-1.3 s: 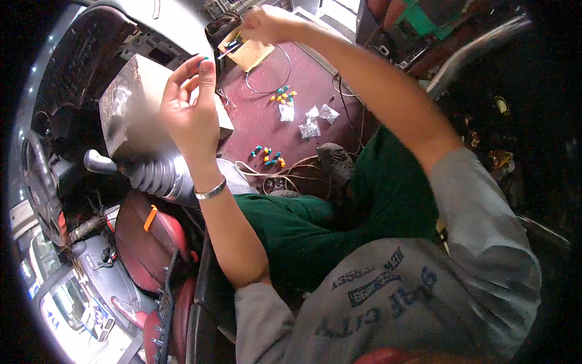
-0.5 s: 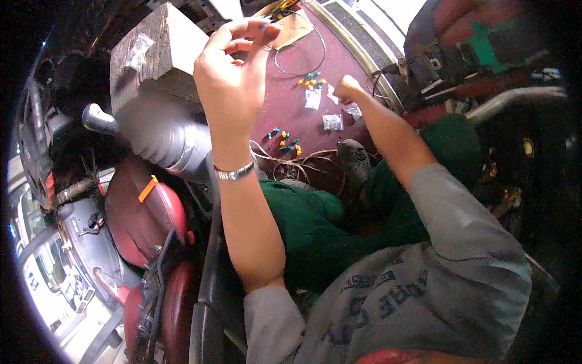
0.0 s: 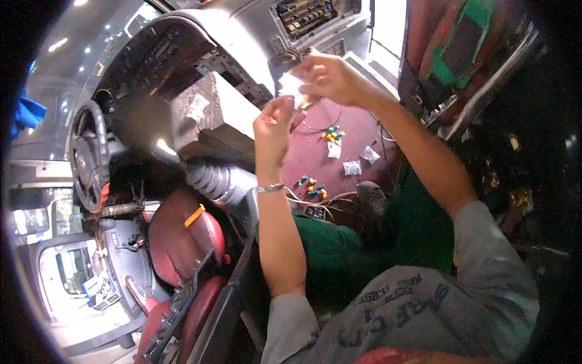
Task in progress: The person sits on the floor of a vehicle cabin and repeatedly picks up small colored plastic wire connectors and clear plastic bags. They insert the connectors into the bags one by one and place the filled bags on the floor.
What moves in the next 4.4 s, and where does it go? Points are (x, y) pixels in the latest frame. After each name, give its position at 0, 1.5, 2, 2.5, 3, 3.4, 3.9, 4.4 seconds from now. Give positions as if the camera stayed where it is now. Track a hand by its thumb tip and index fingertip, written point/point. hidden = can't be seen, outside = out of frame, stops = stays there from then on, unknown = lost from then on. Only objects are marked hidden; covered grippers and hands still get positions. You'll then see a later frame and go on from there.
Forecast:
small clear plastic bag: (291, 88) (336, 139) (370, 76) (308, 85) (356, 24) (352, 38) (333, 66) (350, 77)
small teal wire connector: hidden hidden hidden hidden (303, 112) (311, 115) (325, 107) hidden
left hand: (288, 98)/(295, 100) (314, 118)/(305, 108) (308, 79)/(301, 72) (304, 116)/(298, 109) (304, 115)/(298, 109) (313, 118)/(305, 111) (327, 112)/(320, 104) (184, 151)/(198, 167)
right hand: (304, 89)/(303, 76) (329, 104)/(322, 96) (347, 71)/(342, 71) (327, 103)/(320, 81) (338, 97)/(333, 84) (335, 97)/(331, 89) (337, 104)/(328, 88) (335, 88)/(331, 74)

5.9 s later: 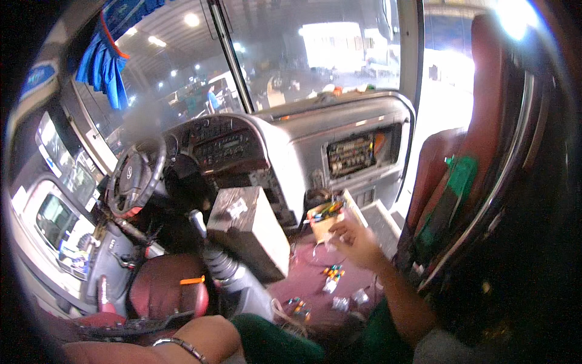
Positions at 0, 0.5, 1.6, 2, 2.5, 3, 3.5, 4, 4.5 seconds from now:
small clear plastic bag: (331, 241) (331, 234) (321, 241) (314, 242) (314, 239) (324, 240) stops
small teal wire connector: hidden hidden (282, 253) (293, 262) (283, 260) stops
left hand: (199, 218)/(174, 222) (250, 230)/(232, 245) (313, 246)/(298, 252) (325, 256)/(305, 266) (311, 247)/(293, 264) stops
right hand: (329, 246)/(331, 235) (337, 236)/(340, 225) (336, 236)/(339, 225) (324, 247)/(323, 246) (323, 253)/(326, 247) (337, 247)/(331, 248) (331, 257)/(331, 253) (337, 251)/(336, 250) (337, 247)/(335, 245)

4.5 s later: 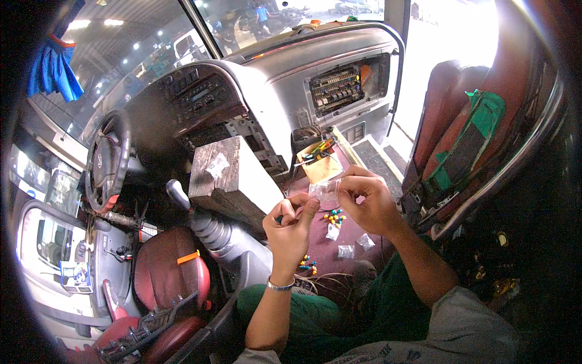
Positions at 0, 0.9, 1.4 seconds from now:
right hand: (341, 195)/(338, 194) (325, 208)/(326, 201) (328, 208)/(327, 197)

